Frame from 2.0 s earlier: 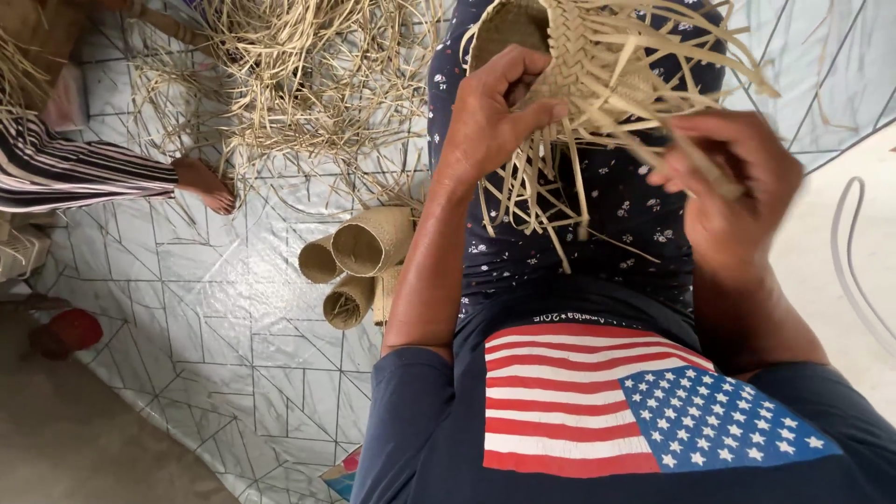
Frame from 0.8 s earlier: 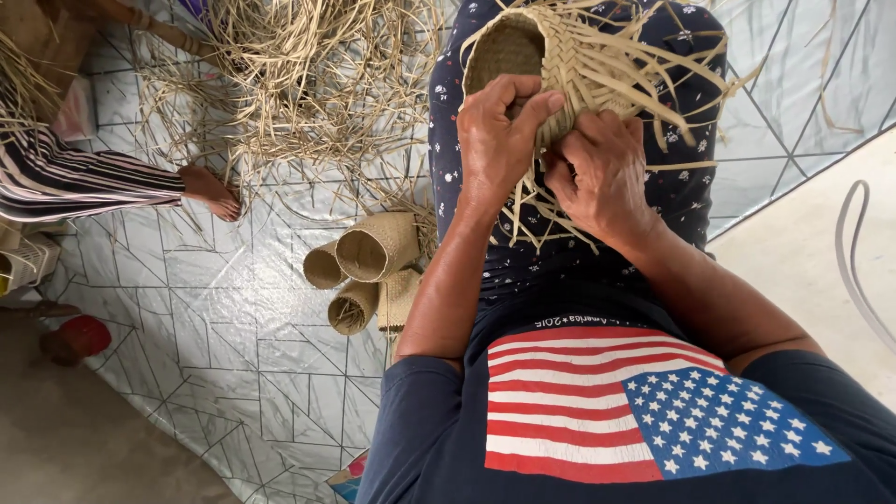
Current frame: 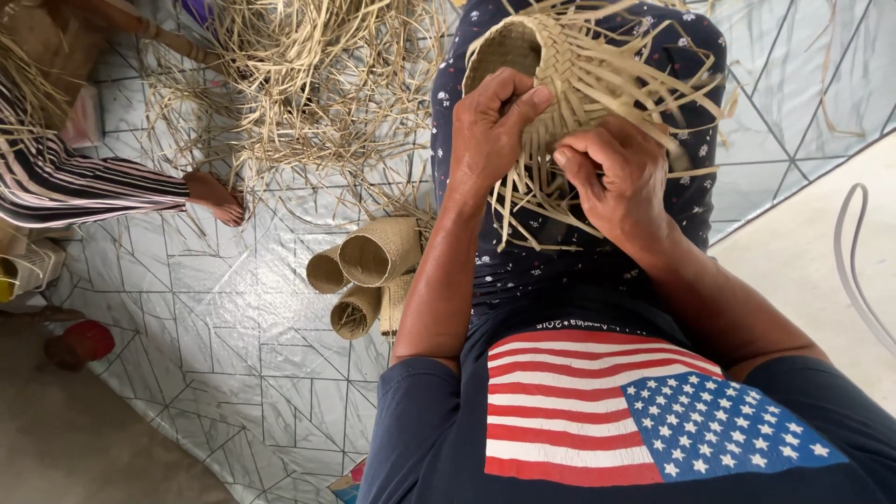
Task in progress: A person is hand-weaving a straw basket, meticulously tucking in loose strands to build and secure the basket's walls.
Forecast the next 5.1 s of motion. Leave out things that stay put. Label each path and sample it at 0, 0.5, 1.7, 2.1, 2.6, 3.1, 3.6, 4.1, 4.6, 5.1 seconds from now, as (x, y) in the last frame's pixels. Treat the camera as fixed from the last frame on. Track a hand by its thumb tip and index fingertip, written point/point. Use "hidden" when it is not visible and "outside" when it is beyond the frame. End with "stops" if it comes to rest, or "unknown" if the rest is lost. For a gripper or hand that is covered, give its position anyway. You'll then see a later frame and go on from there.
unfinished woven straw basket: (556, 78) (556, 78) (551, 81) (552, 78) (551, 77) (552, 77) (551, 82) (550, 82) (568, 61) (565, 71)
left hand: (545, 93)/(537, 105) (542, 103)/(543, 100) (548, 106)/(539, 108) (539, 91)/(542, 94) (544, 87)/(547, 99) (525, 75)/(538, 80) (553, 108)/(543, 104) (549, 106)/(537, 101) (568, 75)/(554, 87) (531, 68)/(535, 100)
right hand: (554, 147)/(568, 158) (554, 159)/(577, 167) (549, 184)/(551, 185) (591, 139)/(601, 134) (576, 131)/(569, 125) (584, 119)/(569, 124) (556, 148)/(574, 160) (547, 158)/(559, 171) (550, 146)/(558, 157) (574, 136)/(565, 120)

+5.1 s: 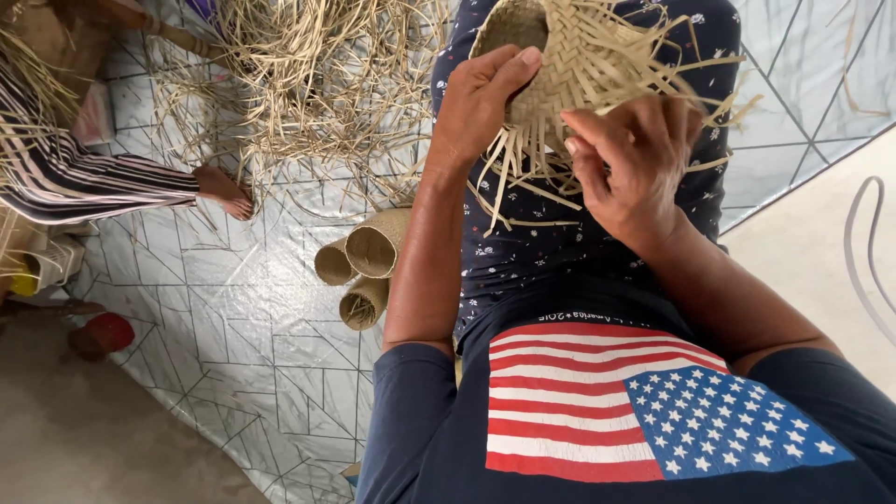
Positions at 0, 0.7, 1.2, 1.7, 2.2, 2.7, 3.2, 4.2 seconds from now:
unfinished woven straw basket: (567, 60) (561, 65) (558, 62) (558, 63) (556, 68) (508, 24) (525, 76) (534, 93)
left hand: (532, 57)/(537, 91) (536, 98)/(543, 69) (538, 98)/(546, 70) (554, 94)/(547, 91) (570, 87)/(552, 99) (454, 26)/(468, 23) (517, 108)/(512, 98) (464, 104)/(450, 48)
right hand: (577, 127)/(567, 111) (566, 141)/(571, 148) (563, 130)/(560, 145) (562, 149)/(557, 148) (553, 145)/(565, 155) (576, 243)/(571, 229) (592, 92)/(577, 64) (567, 120)/(574, 116)

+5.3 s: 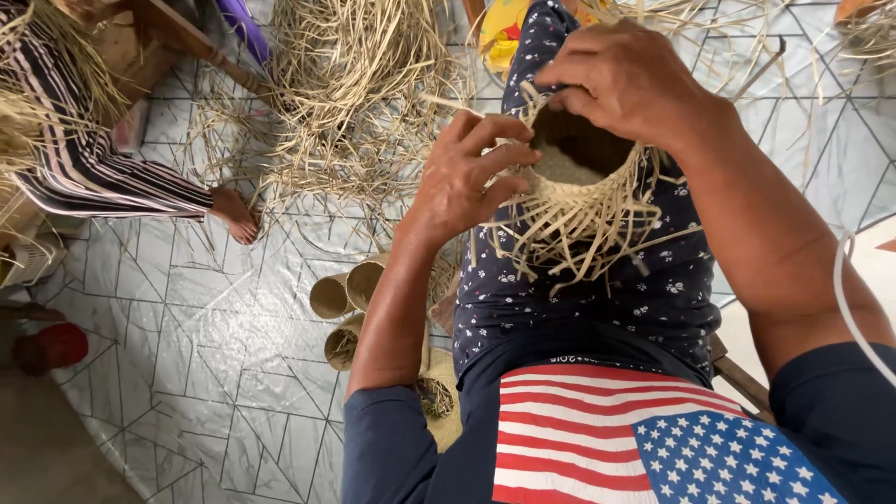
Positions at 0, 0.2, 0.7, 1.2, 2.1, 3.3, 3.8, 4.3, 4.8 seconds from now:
unfinished woven straw basket: (582, 165) (577, 149) (579, 171) (573, 152) (546, 168) (547, 172) (549, 171) (569, 153) (576, 182)
left hand: (534, 180)/(533, 162) (545, 172)/(533, 160) (553, 184)/(541, 178) (538, 171)/(546, 162) (528, 188)/(522, 189) (491, 164)/(496, 177) (486, 168)/(495, 184) (520, 183)/(508, 190) (536, 173)/(517, 204)
right hand: (562, 97)/(546, 77) (560, 153)/(560, 134) (578, 159)/(592, 164) (584, 136)/(568, 116) (577, 188)/(575, 168) (533, 247)/(519, 225) (535, 253)/(517, 234) (537, 265)/(528, 240) (592, 252)/(621, 197)

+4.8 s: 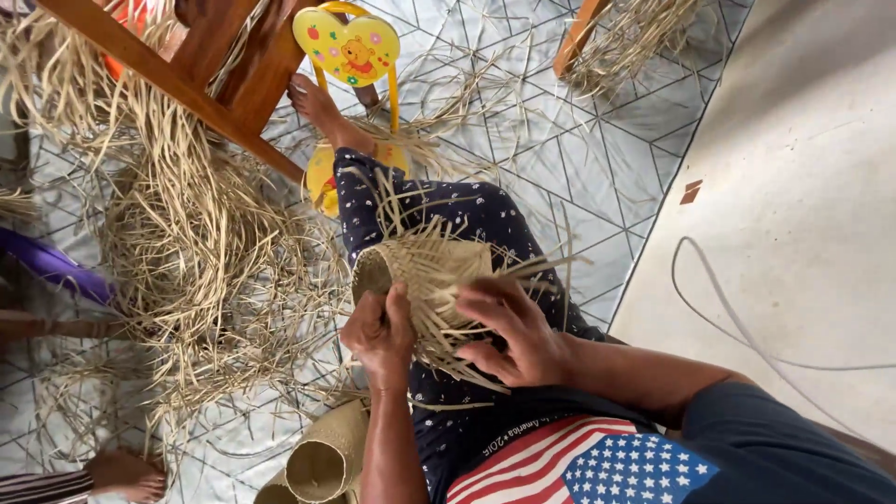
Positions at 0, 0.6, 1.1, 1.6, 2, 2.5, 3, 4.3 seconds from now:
unfinished woven straw basket: (423, 287) (426, 265) (424, 261) (417, 267) (408, 276) (415, 270) (405, 264) (394, 260)
left hand: (395, 286)/(394, 317) (367, 312)/(349, 270) (413, 314)/(366, 282) (413, 294)/(403, 290) (377, 294)/(379, 293) (376, 301)/(375, 276) (379, 295)/(370, 264) (384, 291)/(369, 261)
right hand: (455, 349)/(449, 299) (456, 304)/(462, 244) (481, 250)/(464, 209) (465, 253)/(447, 216) (427, 269)/(415, 224) (432, 241)/(423, 206) (408, 318)/(417, 316) (414, 298)/(433, 305)

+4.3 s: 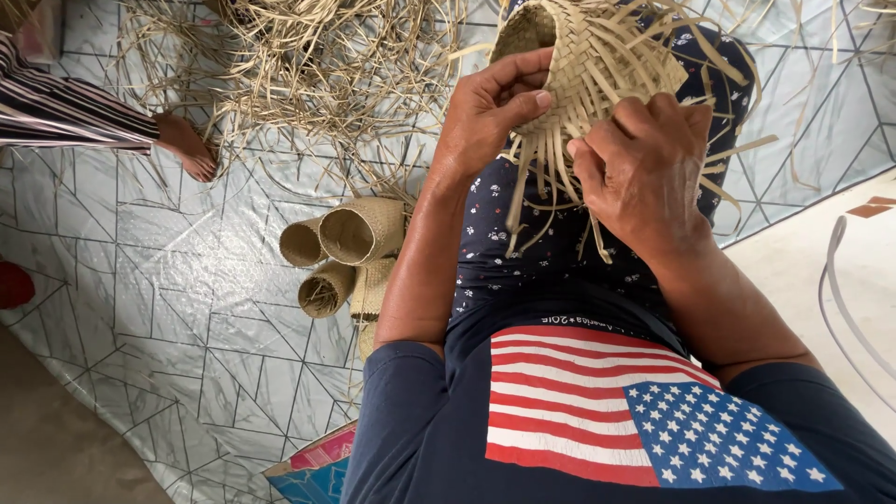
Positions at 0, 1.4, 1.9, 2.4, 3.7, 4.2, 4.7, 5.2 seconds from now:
unfinished woven straw basket: (585, 70) (595, 76) (591, 77) (593, 82) (596, 81) (596, 86) (595, 79) (503, 35)
left hand: (544, 105)/(551, 56) (549, 91)/(557, 75) (569, 97)/(564, 89) (572, 81)/(563, 103) (569, 87)/(566, 89) (559, 72)/(556, 96) (560, 31)/(564, 26) outside
right hand: (574, 131)/(595, 151) (563, 150)/(578, 164) (565, 160)/(574, 171) (547, 168)/(564, 180) (564, 164)/(577, 174) (553, 177)/(565, 187) (725, 243)/(732, 246) (644, 298)/(649, 296)

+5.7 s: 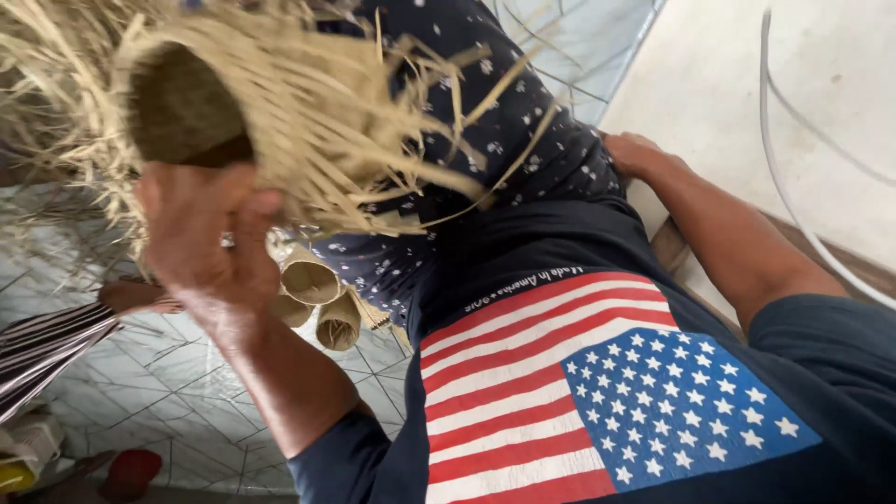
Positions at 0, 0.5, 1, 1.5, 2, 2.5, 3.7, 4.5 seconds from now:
unfinished woven straw basket: (259, 123) (440, 139) (435, 147) (419, 144) (402, 159) (428, 120) (421, 124) (416, 149)
small metal weaving tool: hidden hidden (673, 66) hidden hidden hidden (476, 153) (417, 102)
left hand: (274, 178)/(279, 178) (382, 183)/(388, 183) (382, 168)/(382, 166) (355, 142)/(356, 116) (433, 210)/(404, 175) (406, 164)/(411, 145) (394, 132)/(407, 110) (439, 147)/(379, 106)
right hand: (597, 157)/(606, 153) (637, 204)/(655, 221) (662, 76)/(649, 55) (506, 152)/(481, 92) (479, 117)/(489, 107) (463, 174)/(456, 183) (460, 138)/(453, 142) (390, 115)/(383, 105)

